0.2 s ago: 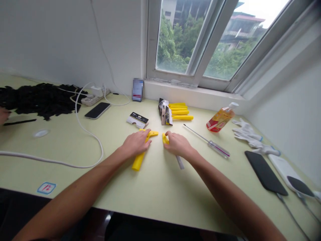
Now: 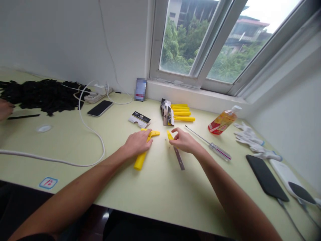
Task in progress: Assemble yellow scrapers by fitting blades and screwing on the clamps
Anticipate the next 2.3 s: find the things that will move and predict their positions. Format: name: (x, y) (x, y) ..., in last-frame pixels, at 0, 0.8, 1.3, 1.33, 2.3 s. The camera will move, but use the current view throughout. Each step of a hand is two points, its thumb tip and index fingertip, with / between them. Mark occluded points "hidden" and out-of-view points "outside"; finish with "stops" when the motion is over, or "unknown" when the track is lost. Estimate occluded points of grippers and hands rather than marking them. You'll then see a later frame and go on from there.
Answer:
yellow scraper handle: (143, 149) (149, 147) stops
small yellow clamp piece: (171, 138) (182, 150) (185, 150) (185, 150) hidden
left hand: (151, 139)/(151, 132) (167, 149)/(171, 141) (170, 156)/(171, 147) (170, 156)/(171, 147) (160, 149)/(161, 138)
right hand: (172, 141)/(172, 133) (185, 168)/(178, 155) (180, 172)/(177, 156) (179, 172)/(177, 155) (175, 150)/(171, 150)

